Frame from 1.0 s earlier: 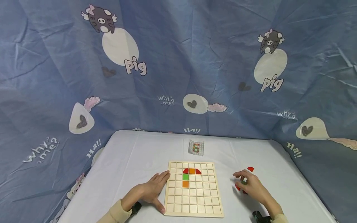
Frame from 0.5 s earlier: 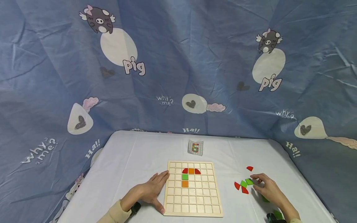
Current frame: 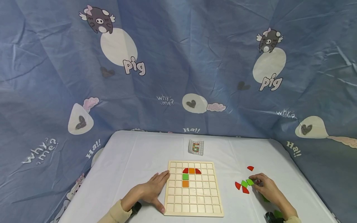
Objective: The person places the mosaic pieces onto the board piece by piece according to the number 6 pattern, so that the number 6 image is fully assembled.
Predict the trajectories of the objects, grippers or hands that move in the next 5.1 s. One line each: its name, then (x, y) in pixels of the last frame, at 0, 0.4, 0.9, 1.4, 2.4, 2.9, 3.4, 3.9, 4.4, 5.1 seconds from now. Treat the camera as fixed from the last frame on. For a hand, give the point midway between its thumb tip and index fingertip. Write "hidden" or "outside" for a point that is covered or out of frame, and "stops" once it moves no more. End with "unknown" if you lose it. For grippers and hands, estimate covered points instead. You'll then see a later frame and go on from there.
green square mosaic tile: (250, 182) (249, 181) (248, 180) (240, 176) (197, 180) (192, 184) stops
right hand: (247, 182) (246, 182) (246, 181) (236, 177) (194, 180) (189, 183) (188, 184) (189, 184) (205, 178) (239, 168)

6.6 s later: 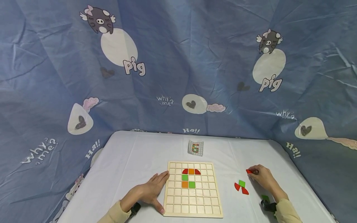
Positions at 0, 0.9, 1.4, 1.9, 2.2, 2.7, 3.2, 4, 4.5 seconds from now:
red quarter-circle mosaic tile: (249, 172) (249, 172) (249, 172) (241, 170) (225, 173) (204, 181) (199, 184) stops
right hand: (245, 173) (246, 174) (246, 173) (237, 170) (221, 174) (200, 182) (195, 185) stops

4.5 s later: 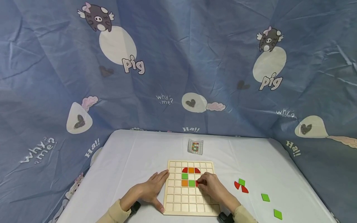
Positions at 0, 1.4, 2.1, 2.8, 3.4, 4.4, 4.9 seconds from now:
green square mosaic tile: (266, 198) hidden (265, 197) (264, 197) (253, 190) (204, 189) (199, 191)
right hand: (193, 184) (234, 189) (259, 198) (259, 198) (249, 191) (201, 190) (195, 191)

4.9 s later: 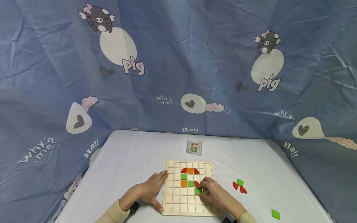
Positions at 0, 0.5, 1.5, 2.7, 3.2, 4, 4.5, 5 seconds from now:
red quarter-circle mosaic tile: (243, 190) (243, 190) (243, 190) (241, 189) (239, 189) (240, 193) (238, 193) (235, 192)
right hand: (194, 192) (194, 192) (201, 191) (236, 190) (234, 190) (235, 194) (235, 194) (232, 193)

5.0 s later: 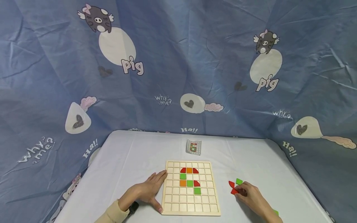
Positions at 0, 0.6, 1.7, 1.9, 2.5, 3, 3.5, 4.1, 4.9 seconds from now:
red quarter-circle mosaic tile: (234, 191) (234, 191) (204, 194) (202, 194) (199, 198) stops
right hand: (231, 193) (228, 192) (199, 195) (197, 196) (194, 198) (194, 199) (194, 199) (196, 198) (232, 182)

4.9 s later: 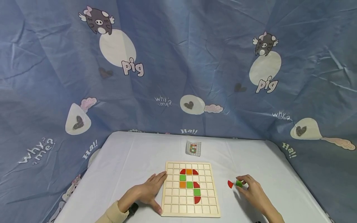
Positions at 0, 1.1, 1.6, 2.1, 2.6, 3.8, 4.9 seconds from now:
green square mosaic tile: (239, 183) (238, 183) (230, 180) (206, 186) (192, 196) (190, 200) (190, 200)
right hand: (232, 183) (236, 185) (227, 181) (203, 187) (189, 196) (188, 199) (194, 201)

